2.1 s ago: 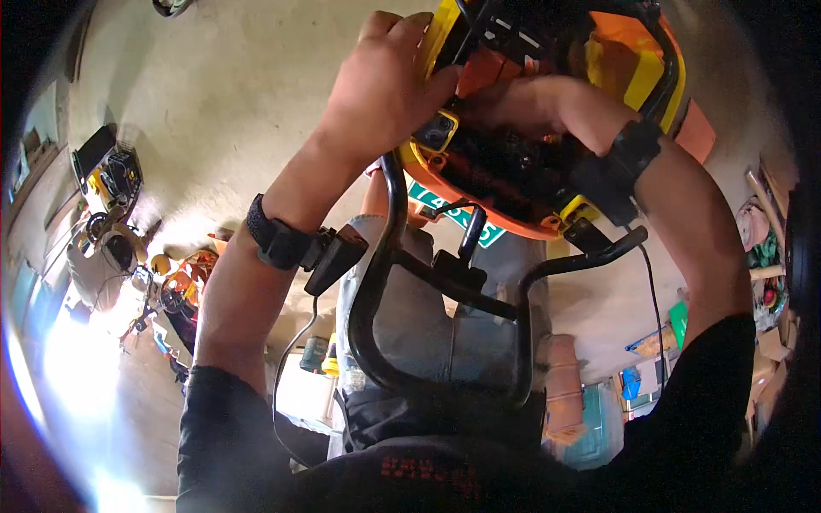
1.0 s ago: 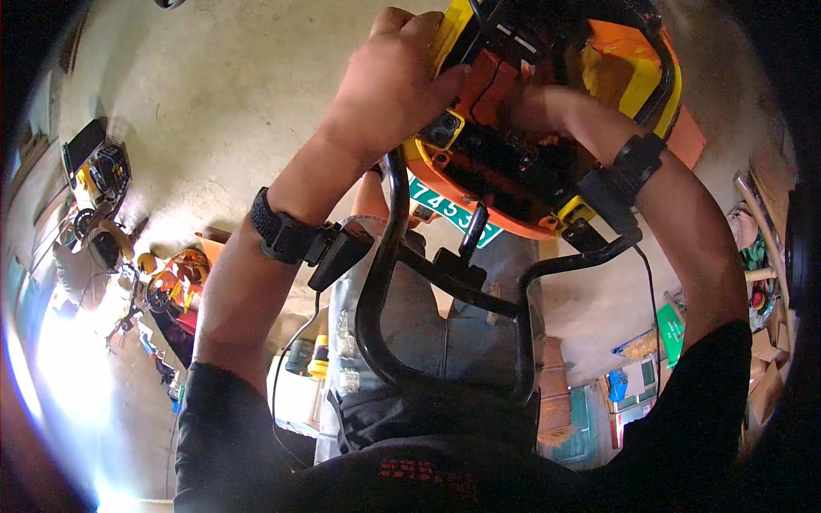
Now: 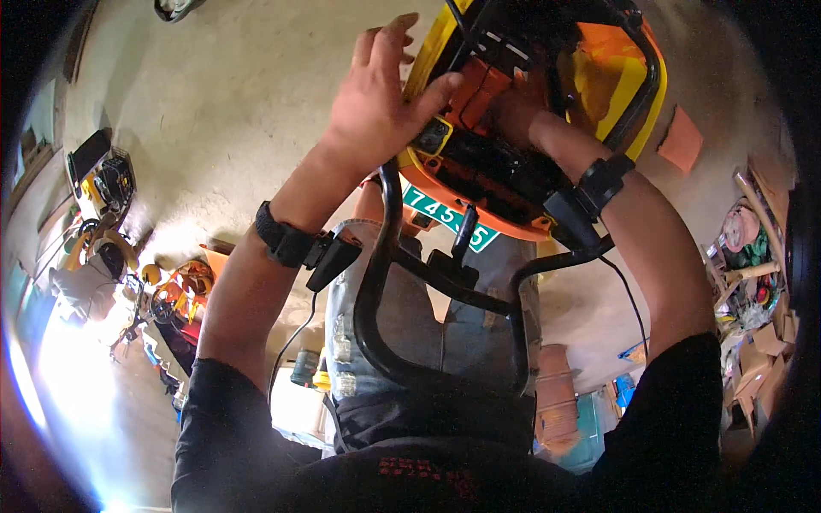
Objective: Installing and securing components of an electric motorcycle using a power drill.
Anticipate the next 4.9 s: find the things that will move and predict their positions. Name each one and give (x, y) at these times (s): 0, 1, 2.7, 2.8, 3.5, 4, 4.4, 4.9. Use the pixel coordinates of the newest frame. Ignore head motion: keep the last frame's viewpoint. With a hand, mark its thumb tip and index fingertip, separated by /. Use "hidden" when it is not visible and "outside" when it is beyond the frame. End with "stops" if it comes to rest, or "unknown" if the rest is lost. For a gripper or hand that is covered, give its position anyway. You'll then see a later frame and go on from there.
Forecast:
yellow and orange electric motorcycle: (526, 80) (526, 80) (526, 80) (526, 80) (529, 50) (535, 54) (526, 57) (519, 49)
left hand: (457, 84)/(412, 24) (434, 78)/(411, 39) (388, 47)/(387, 61) (386, 50)/(384, 62) (391, 60)/(385, 70) (394, 66)/(385, 70) (383, 65)/(378, 71) (374, 60)/(368, 69)
right hand: (491, 121)/(487, 116) (683, 209)/(689, 194) (620, 190)/(611, 188) (620, 189)/(611, 188) (606, 193)/(598, 192) stops

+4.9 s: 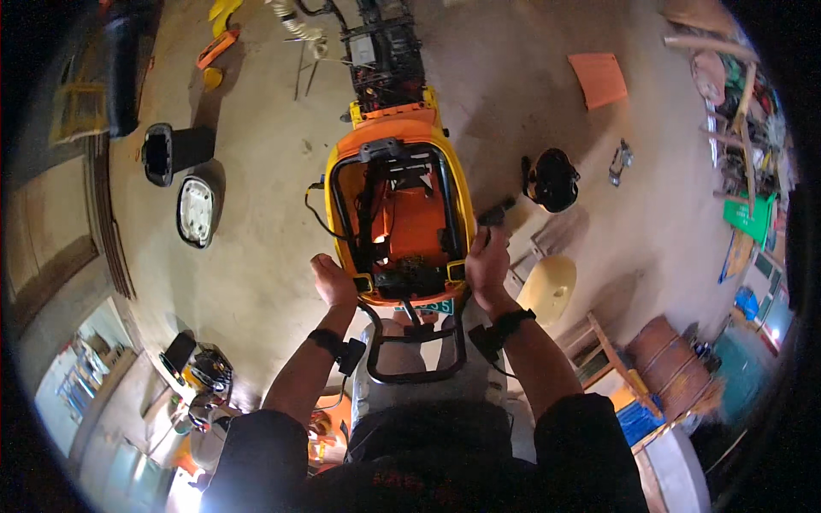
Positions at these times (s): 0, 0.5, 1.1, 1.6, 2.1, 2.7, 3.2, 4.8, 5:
yellow and orange electric motorcycle: (395, 180) (379, 185) (373, 176) (389, 172) (379, 179) (392, 197) stops
black and yellow helmet: (552, 181) (552, 181) (552, 181) (552, 181) (552, 181) (552, 181) (552, 181) (508, 343) (467, 368)
left hand: (325, 256)/(327, 257) (313, 259)/(313, 260) (291, 257)/(293, 257) (311, 249)/(310, 247) (317, 243)/(316, 241) (309, 246)/(310, 240) (324, 378)/(329, 378) (300, 353)/(301, 351) (291, 349)/(289, 347)
right hand: (483, 229)/(488, 228) (479, 234)/(481, 236) (456, 247)/(461, 240) (477, 229)/(481, 232) (477, 225)/(480, 226) (488, 236)/(485, 227) (540, 263)/(528, 269) (493, 366)/(489, 363) (449, 387)/(448, 383)

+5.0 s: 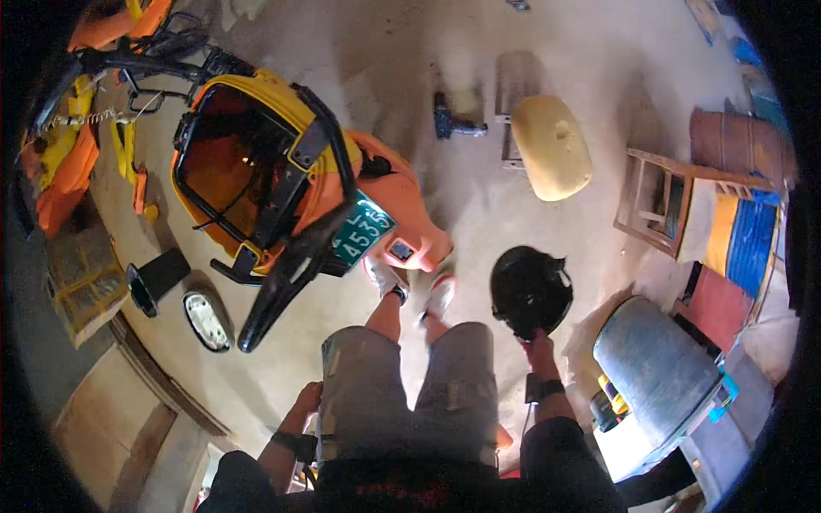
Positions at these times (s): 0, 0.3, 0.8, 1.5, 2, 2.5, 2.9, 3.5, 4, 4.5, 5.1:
black and yellow helmet: (531, 291) (476, 319) (452, 291) stops
cordless power drill: (450, 121) (450, 121) (450, 121) (450, 121) (450, 121) (448, 115) (478, 136) (522, 336) (434, 372) (368, 342) (389, 307)
left hand: (327, 386)/(330, 385) (344, 369)/(337, 367) (366, 372)/(349, 360) (381, 342)/(367, 333) (384, 333)/(376, 336) (408, 340)/(402, 342) (408, 324)/(396, 323) (376, 342)/(366, 336) (325, 339)/(321, 327) (305, 335)/(309, 324) (285, 284)/(285, 276)
right hand: (534, 329)/(531, 325) (495, 340)/(494, 344) (461, 305)/(459, 304) (528, 296)/(527, 289) (492, 156)/(495, 146) (469, 128)/(465, 115) (475, 157)/(474, 142) (515, 351)/(530, 336) (417, 374)/(422, 374) (354, 353)/(374, 350) (373, 321)/(394, 321)

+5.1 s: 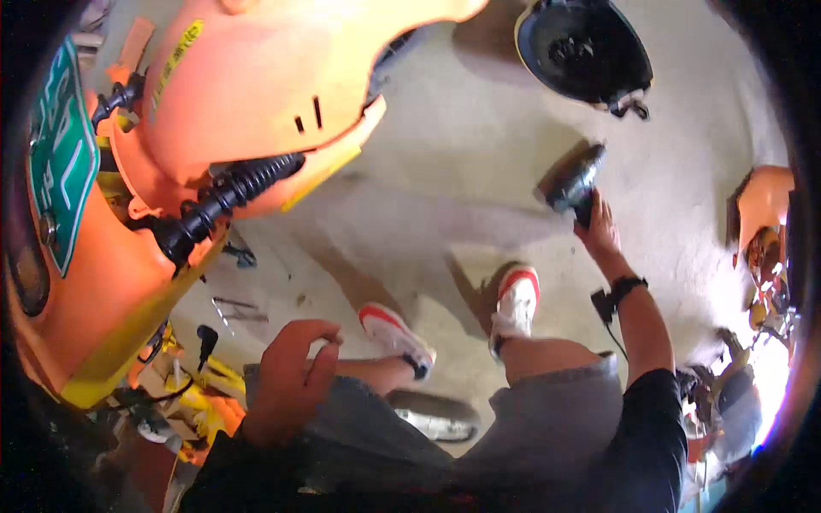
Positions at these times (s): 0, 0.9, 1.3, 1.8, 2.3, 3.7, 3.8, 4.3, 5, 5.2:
cordless power drill: (576, 183) (582, 211) stops
left hand: (338, 352)/(336, 336) (419, 411)/(411, 402) (434, 448)/(432, 438) (440, 466)/(433, 459) (311, 483)/(305, 499) (95, 369)/(81, 415) (95, 370)/(81, 416) (103, 383)/(84, 420) (96, 372)/(68, 388) (99, 362)/(76, 368)
right hand: (583, 224)/(601, 191) (261, 243)/(251, 210) (338, 237)/(320, 218) (282, 262)/(296, 251) (258, 204)/(260, 199) (227, 228)/(228, 206) (226, 227)/(227, 202) (225, 236)/(231, 204) (269, 242)/(266, 220) (250, 223)/(238, 194)

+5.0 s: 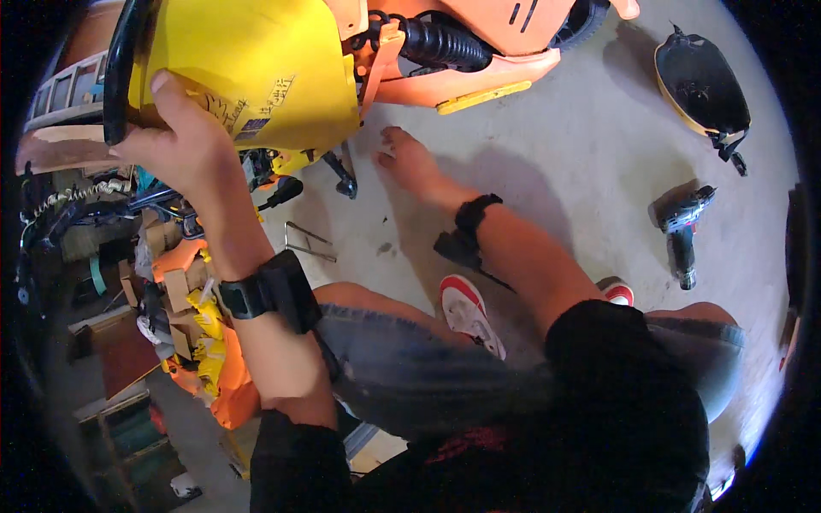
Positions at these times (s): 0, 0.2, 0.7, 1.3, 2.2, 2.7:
left hand: (168, 73)/(116, 86) (173, 85)/(136, 91) (163, 75)/(126, 80) (161, 81)/(119, 84) (163, 87)/(126, 89) (161, 87)/(116, 96)
right hand: (381, 157)/(386, 138) (369, 135)/(368, 105) (355, 142)/(353, 114) (358, 145)/(356, 105) (357, 142)/(360, 111) (358, 144)/(357, 113)

